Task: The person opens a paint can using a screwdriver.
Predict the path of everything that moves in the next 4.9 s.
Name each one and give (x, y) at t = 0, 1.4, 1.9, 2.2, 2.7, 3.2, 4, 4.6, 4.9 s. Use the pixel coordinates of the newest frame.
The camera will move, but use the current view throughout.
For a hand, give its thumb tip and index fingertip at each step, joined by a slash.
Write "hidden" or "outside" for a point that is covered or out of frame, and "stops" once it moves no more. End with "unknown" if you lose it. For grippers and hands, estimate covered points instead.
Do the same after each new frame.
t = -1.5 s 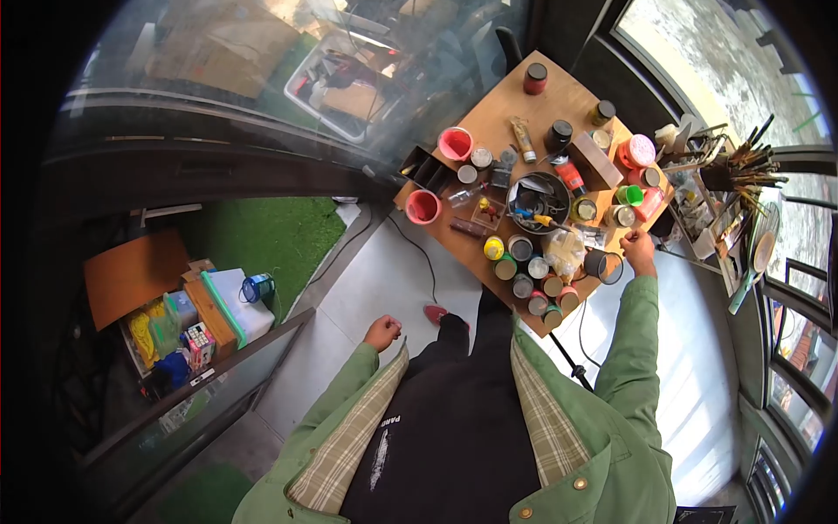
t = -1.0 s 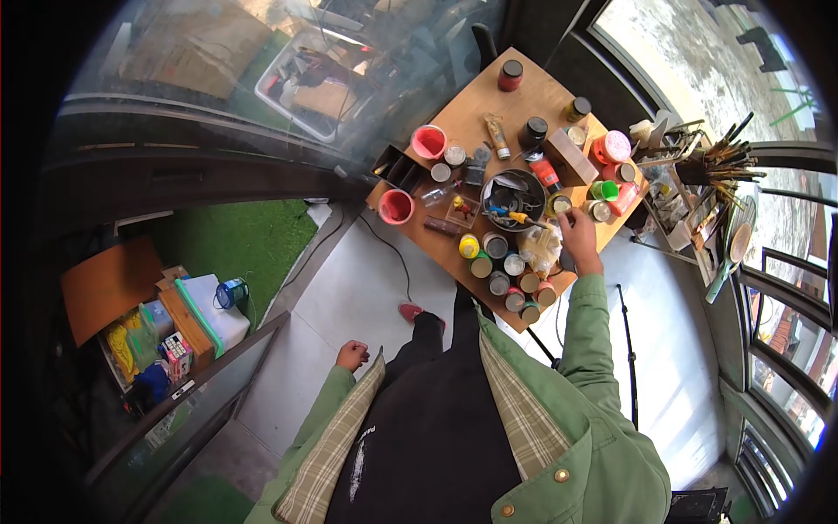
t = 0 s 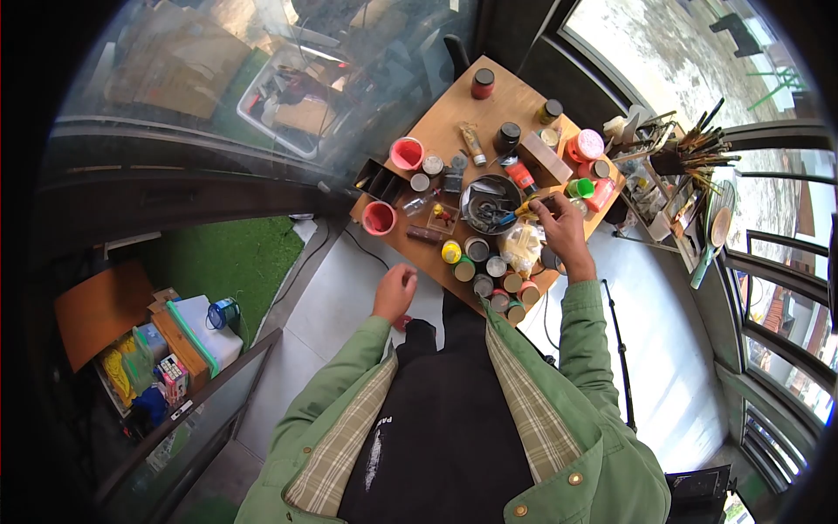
yellow and blue soldering iron with black cord: (526, 206) (441, 370) (380, 445) (363, 472) (366, 492) (313, 480) (303, 505) (331, 515) (342, 505)
left hand: (415, 277)/(412, 272) (399, 418)/(408, 399) (353, 477)/(365, 470) (328, 490)/(339, 490) (329, 495)/(337, 500) (333, 506)/(336, 505) (348, 521)/(351, 520) outside/(366, 523) (366, 511)/(370, 512)
right hand: (534, 205)/(536, 204) (440, 383)/(432, 364) (361, 457)/(372, 454) (340, 469)/(351, 468) (355, 493)/(362, 490) (308, 489)/(311, 486) (301, 514)/(301, 512) (329, 522)/(329, 520) (339, 510)/(339, 509)

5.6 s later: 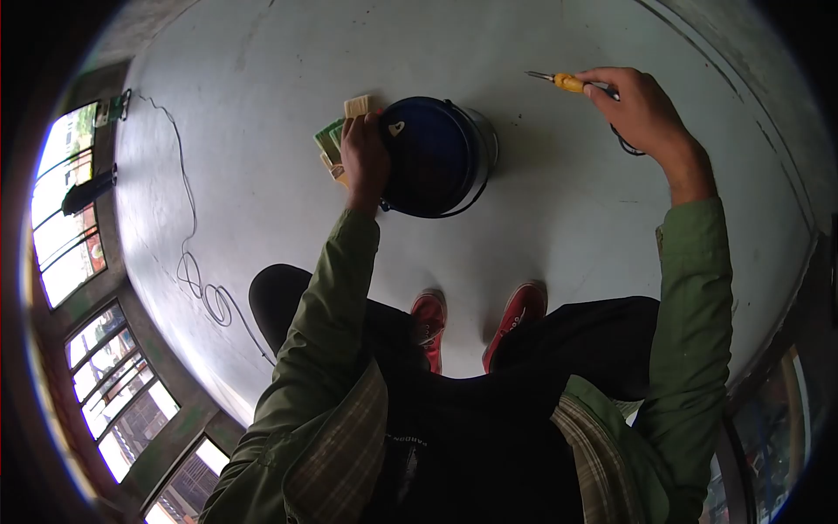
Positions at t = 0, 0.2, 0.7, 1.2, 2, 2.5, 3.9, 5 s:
yellow and blue soldering iron with black cord: (570, 83) (562, 83) (549, 83) (563, 89) (560, 90) (558, 92) (568, 97) (579, 89)
paint can with dark blue lid: (435, 156) (424, 167) (412, 163) (414, 152) (444, 203) (496, 235) (570, 217) (524, 172)
left hand: (370, 115)/(375, 121) (352, 126)/(362, 128) (331, 128)/(348, 127) (339, 116)/(352, 121) (408, 156)/(406, 158) (493, 167)/(491, 158) (620, 257)/(618, 237) (589, 169)/(560, 148)
right hand: (593, 89)/(587, 80) (585, 88)/(578, 80) (566, 84)/(561, 75) (581, 95)/(576, 84) (578, 93)/(573, 82) (576, 95)/(571, 86) (581, 99)/(580, 89) (591, 92)/(588, 82)

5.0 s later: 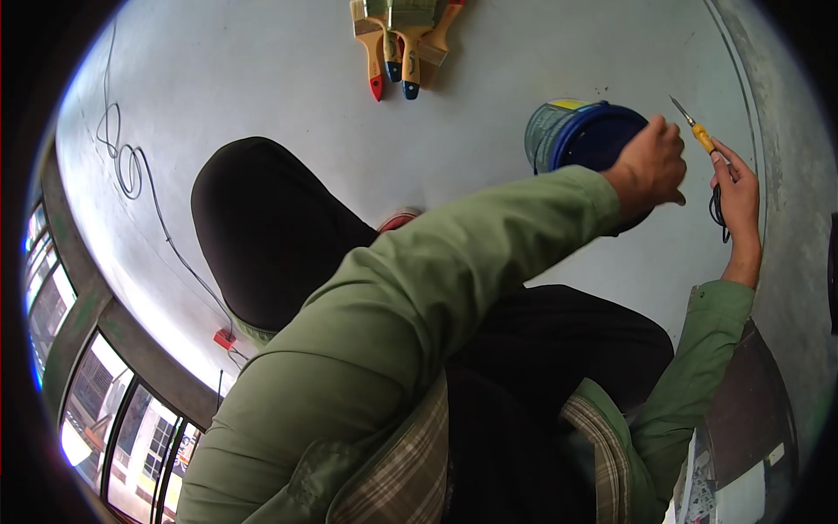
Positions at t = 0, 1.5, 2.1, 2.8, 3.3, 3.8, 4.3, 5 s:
yellow and blue soldering iron with black cord: (703, 138) (704, 138) (710, 136) (719, 134) (715, 133) (719, 138) (719, 197) (710, 199)
paint can with dark blue lid: (587, 148) (551, 25) (563, 29) (576, 40) (575, 44) (578, 51) (636, 106) (635, 112)
left hand: (678, 206)/(661, 168) outside outside outside outside outside (675, 44)/(645, 39) (680, 67)/(655, 54)
right hand: (714, 152)/(711, 138) (718, 157)/(712, 141) (725, 162)/(718, 139) (736, 169)/(732, 137) (733, 169)/(729, 138) (741, 171)/(733, 138) (732, 213)/(726, 197) (715, 219)/(714, 202)

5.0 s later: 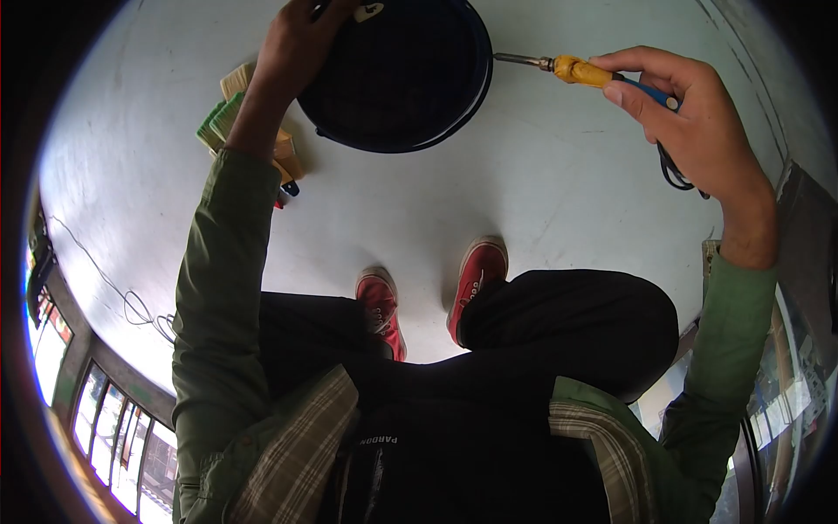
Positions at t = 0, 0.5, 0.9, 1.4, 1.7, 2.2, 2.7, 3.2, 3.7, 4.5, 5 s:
yellow and blue soldering iron with black cord: (583, 72) (586, 75) (531, 74) (511, 66) (521, 105) (523, 63) (481, 109) (499, 47) (468, 100) (489, 99) (502, 98)
paint can with dark blue lid: (395, 71) (401, 63) (399, 63) (395, 59) (396, 60) (421, 129) (404, 158) (413, 150) (402, 158) (408, 161) (404, 148)
left hand: outside outside outside outside outside/(342, 0) (324, 118)/(329, 134) (405, 35)/(412, 23) (425, 57)/(432, 57) (424, 51)/(430, 54) (372, 38)/(382, 36) (378, 38)/(379, 33)
right hand: (612, 95)/(597, 70) (613, 93)/(597, 68) (563, 113)/(548, 90) (535, 121)/(536, 109) (536, 167)/(543, 127) (559, 67)/(550, 58) (503, 166)/(508, 124) (544, 29)/(525, 22) (483, 146)/(490, 129) (479, 86)/(484, 82) (530, 136)/(515, 87)

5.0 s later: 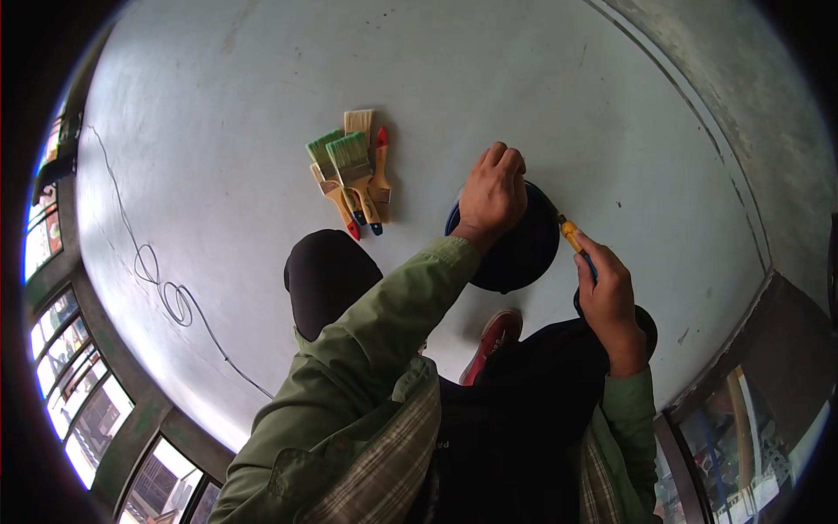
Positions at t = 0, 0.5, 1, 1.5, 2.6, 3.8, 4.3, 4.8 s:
yellow and blue soldering iron with black cord: (571, 233) (610, 236) (571, 246) (568, 248) (584, 260) (592, 193) (591, 189) (576, 187)
left hand: (516, 171)/(518, 169) (528, 174)/(528, 171) (516, 189)/(513, 181) (515, 204)/(517, 197) (538, 211)/(546, 209) (526, 205)/(523, 182) unknown
right hand: (578, 255)/(579, 230) (620, 257)/(621, 232) (583, 271)/(585, 248) (578, 273)/(579, 246) (593, 286)/(581, 272) (614, 203)/(615, 193) (611, 196)/(605, 180) (594, 191)/(597, 175)

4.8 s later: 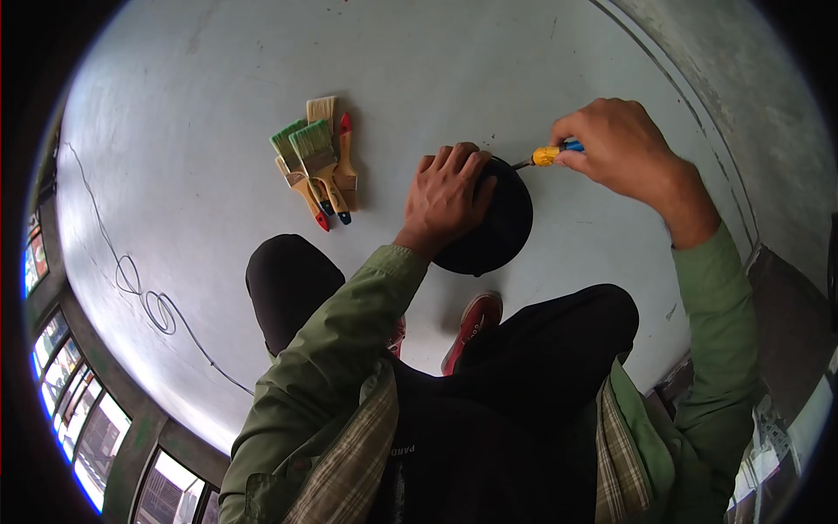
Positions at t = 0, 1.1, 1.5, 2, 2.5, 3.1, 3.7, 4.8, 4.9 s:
yellow and blue soldering iron with black cord: (546, 156) (555, 180) (534, 196) (586, 161) (574, 181) (565, 184) (566, 178) (529, 173) (527, 175)
right hand: (566, 159)/(569, 142) (575, 190)/(578, 171) (567, 223)/(558, 205) (608, 165)/(601, 160) (597, 197)/(591, 176) (594, 197)/(589, 179) (593, 192)/(587, 176) (560, 171)/(562, 176) (560, 172)/(560, 176)

